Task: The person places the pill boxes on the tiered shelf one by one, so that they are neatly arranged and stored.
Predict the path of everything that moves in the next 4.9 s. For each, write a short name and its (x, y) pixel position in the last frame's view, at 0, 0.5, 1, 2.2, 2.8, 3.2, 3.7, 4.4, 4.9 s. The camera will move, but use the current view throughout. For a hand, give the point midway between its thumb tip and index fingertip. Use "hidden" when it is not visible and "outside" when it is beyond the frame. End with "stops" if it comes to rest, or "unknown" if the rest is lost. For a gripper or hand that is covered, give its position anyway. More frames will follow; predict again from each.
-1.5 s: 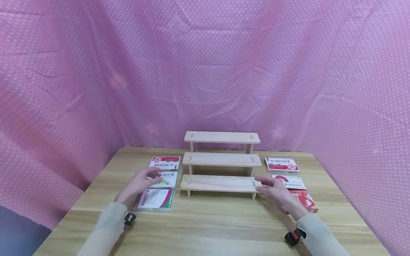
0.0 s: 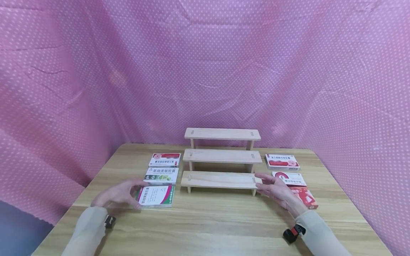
white, magenta and green pill box: (156, 196) (158, 192) (164, 174) (178, 143) (193, 134) (205, 131) (216, 131) (234, 131) (238, 130)
left hand: (143, 196) (145, 192) (149, 178) (164, 149) (179, 139) (190, 136) (201, 136) (220, 133) (225, 132)

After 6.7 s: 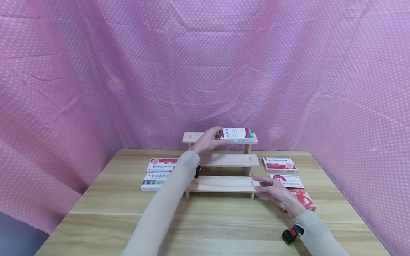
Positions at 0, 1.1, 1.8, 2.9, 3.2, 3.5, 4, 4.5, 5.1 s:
white pill box with green plant picture: (158, 181) (158, 181) (158, 181) (158, 181) (160, 183) (160, 183) (162, 176) (162, 159) (169, 143)
left hand: (223, 135) (194, 142) (173, 161) (155, 184) (152, 187) (151, 188) (151, 182) (151, 165) (158, 149)

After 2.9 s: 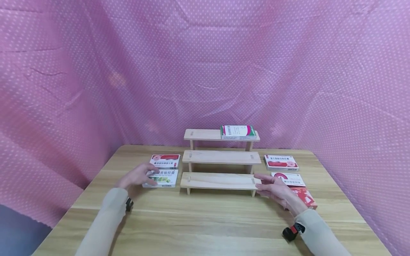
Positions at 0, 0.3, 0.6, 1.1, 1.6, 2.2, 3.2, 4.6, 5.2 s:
white pill box with green plant picture: (161, 178) (161, 178) (161, 177) (162, 170) (163, 154) (170, 138) (188, 133) (203, 132) (204, 132)
left hand: (156, 178) (154, 181) (152, 182) (152, 176) (153, 160) (160, 144) (176, 141) (190, 134) (192, 130)

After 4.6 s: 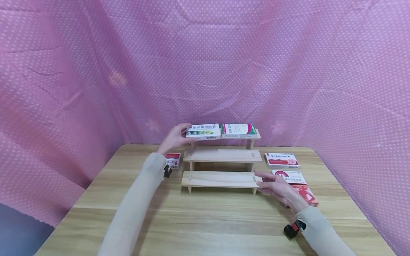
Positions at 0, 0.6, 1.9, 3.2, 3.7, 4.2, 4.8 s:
left hand: (191, 133) (192, 128) (188, 132) (167, 156) (164, 161) (163, 165) (158, 167)

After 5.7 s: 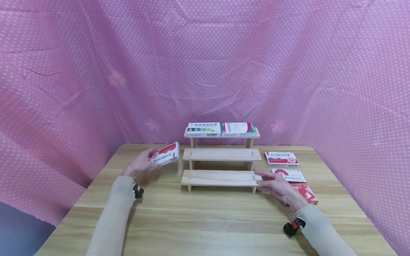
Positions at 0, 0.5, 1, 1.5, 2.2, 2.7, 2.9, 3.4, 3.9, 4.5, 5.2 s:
white pill box with red band: (164, 154) (168, 151) (176, 152) (188, 154) (199, 153) (203, 151) stops
left hand: (157, 159) (160, 156) (168, 157) (178, 157) (188, 153) (191, 151) (191, 151) (191, 151) (191, 151) (187, 150) (183, 167)
right hand: (254, 176) (254, 176) (254, 176) (254, 176) (254, 176) (254, 176) (254, 176) (254, 176) (254, 176) (257, 177) (290, 175)

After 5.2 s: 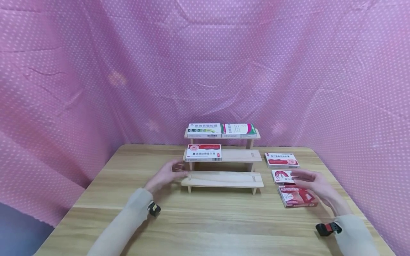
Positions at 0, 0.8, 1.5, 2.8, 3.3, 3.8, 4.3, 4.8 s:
red pill box: (298, 196) (296, 196) (292, 198) (273, 164) (258, 156) (247, 153) (243, 153) (241, 153)
right hand: (290, 176) (300, 189) (296, 199) (281, 167) (267, 160) (254, 155) (249, 154) (248, 154)

